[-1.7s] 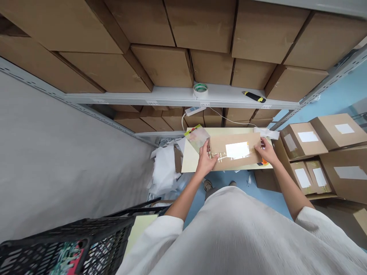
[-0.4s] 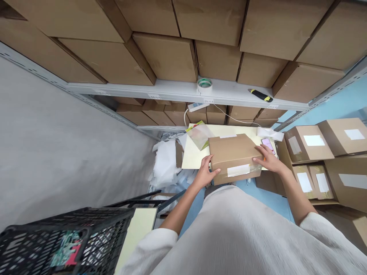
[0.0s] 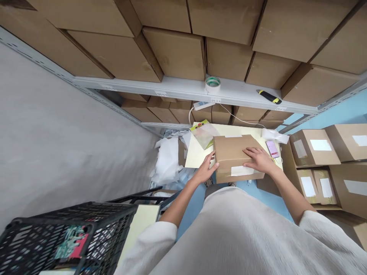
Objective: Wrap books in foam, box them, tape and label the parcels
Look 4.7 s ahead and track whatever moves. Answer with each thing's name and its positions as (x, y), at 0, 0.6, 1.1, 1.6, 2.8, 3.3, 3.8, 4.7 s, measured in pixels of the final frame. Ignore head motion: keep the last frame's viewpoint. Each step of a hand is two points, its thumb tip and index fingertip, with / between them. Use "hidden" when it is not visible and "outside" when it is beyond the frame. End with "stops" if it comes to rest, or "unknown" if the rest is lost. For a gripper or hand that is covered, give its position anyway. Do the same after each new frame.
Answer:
small cardboard box: (238, 158) (234, 155) (232, 154) (235, 156) (241, 163) (247, 146) (245, 150) (243, 153)
left hand: (218, 163)/(216, 151) (207, 143)/(209, 132) (210, 147)/(212, 137) (211, 146)/(211, 138) (226, 158)/(222, 151) (226, 146)/(219, 137) unknown
right hand: (243, 163)/(241, 151) (241, 162)/(240, 150) (242, 163)/(240, 149) (246, 166)/(244, 153) (254, 152)/(259, 143) unknown

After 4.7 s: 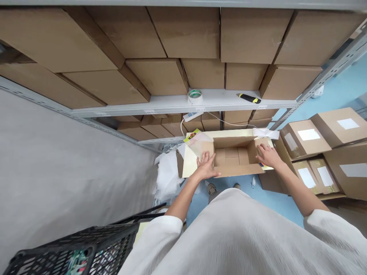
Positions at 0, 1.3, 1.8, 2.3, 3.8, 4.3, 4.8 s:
yellow book in white foam wrap: (198, 141) (198, 141) (198, 141) hidden (191, 140) (173, 130) (230, 133)
left hand: (219, 175)/(215, 154) (211, 163)/(209, 150) unknown
right hand: (256, 155)/(255, 146) (244, 148)/(246, 135) (245, 147)/(248, 136) (246, 146)/(249, 135) (247, 147)/(248, 136) (247, 147)/(246, 136) (251, 146)/(247, 135)

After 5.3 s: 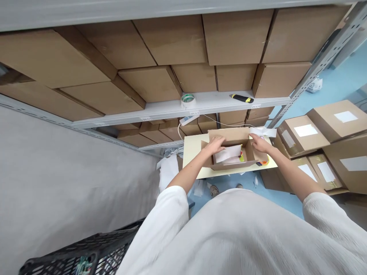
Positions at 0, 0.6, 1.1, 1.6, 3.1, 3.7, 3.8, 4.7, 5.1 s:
small cardboard box: (232, 150) (231, 149) (231, 150) (231, 150) (221, 146) stops
orange and blue tape dispenser: (262, 162) (262, 162) (262, 162) (262, 162) (262, 162) (262, 162) (256, 157) (258, 154) (250, 138)
left hand: (224, 148)/(225, 144) (204, 149)/(200, 147) (221, 166)/(219, 155) (219, 157)/(214, 142) (206, 150)/(205, 143) (224, 155)/(222, 142) stops
right hand: (252, 144)/(247, 133) (263, 135)/(264, 139) (249, 141)/(246, 144) (246, 138)/(246, 126) (235, 141)/(238, 140) (243, 144)/(243, 143) (252, 148)/(251, 147) (258, 161)/(258, 160) (255, 143)/(254, 143)

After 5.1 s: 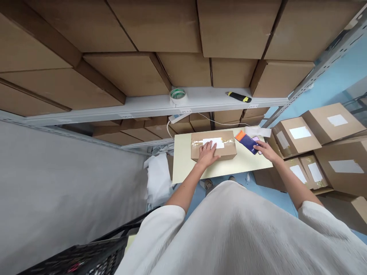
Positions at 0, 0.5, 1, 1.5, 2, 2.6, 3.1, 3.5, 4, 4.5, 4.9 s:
orange and blue tape dispenser: (247, 142) (219, 136) (223, 137) (231, 139) (230, 139) (217, 140) (215, 138) (211, 138) (211, 138) stops
left hand: (219, 156)/(217, 144) (215, 157)/(215, 146) (214, 157)/(215, 146) (212, 139)/(213, 137) (221, 138)/(216, 135) (205, 142)/(198, 137) (185, 144)/(177, 143) (184, 146)/(178, 145) (195, 147)/(190, 147) (191, 148)/(192, 142) (200, 151)/(198, 136)
right hand: (252, 146)/(250, 146) (225, 138)/(223, 134) (227, 145)/(232, 136) (235, 147)/(233, 137) (233, 147)/(230, 139) (225, 145)/(223, 139) (220, 143)/(220, 137) (218, 143)/(218, 137) (219, 143)/(217, 137) (219, 144)/(216, 137) (221, 145)/(218, 139)

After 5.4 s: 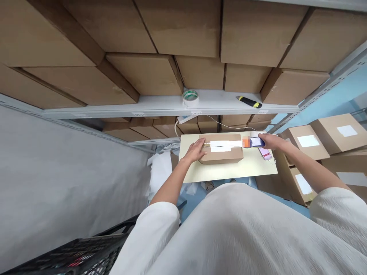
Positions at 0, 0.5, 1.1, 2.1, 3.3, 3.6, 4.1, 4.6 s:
orange and blue tape dispenser: (253, 142) (264, 145) (249, 147) hidden (217, 99) stops
white strip of label backing paper: (256, 134) (256, 134) (256, 134) (256, 134) (256, 134) (256, 134) (256, 134) (267, 135)
left hand: (206, 153)/(206, 139) (205, 153)/(205, 140) (205, 153)/(206, 139) (206, 153)/(206, 139) (207, 154)/(208, 141) (206, 154)/(208, 142) (230, 149)/(234, 139) (252, 142)/(254, 135)
right hand: (262, 146)/(259, 142) (270, 149)/(269, 144) (256, 152)/(252, 144) unknown

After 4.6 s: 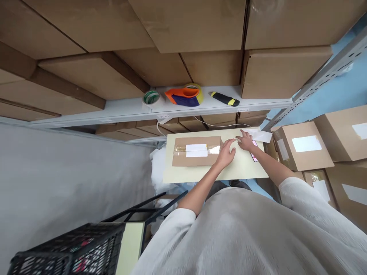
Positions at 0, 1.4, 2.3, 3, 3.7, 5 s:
white adhesive label: hidden hidden (248, 128) (235, 125) (218, 140) (197, 151)
left hand: (233, 148)/(236, 139) (246, 139)/(246, 134) (241, 131)/(243, 125) (233, 128)/(231, 123) (209, 139)/(204, 135) (186, 153)/(187, 148)
right hand: (238, 142)/(235, 138) (252, 134)/(253, 135) (268, 137)/(264, 135) (262, 142)/(260, 140) (224, 143)/(223, 137) (207, 151)/(207, 144)

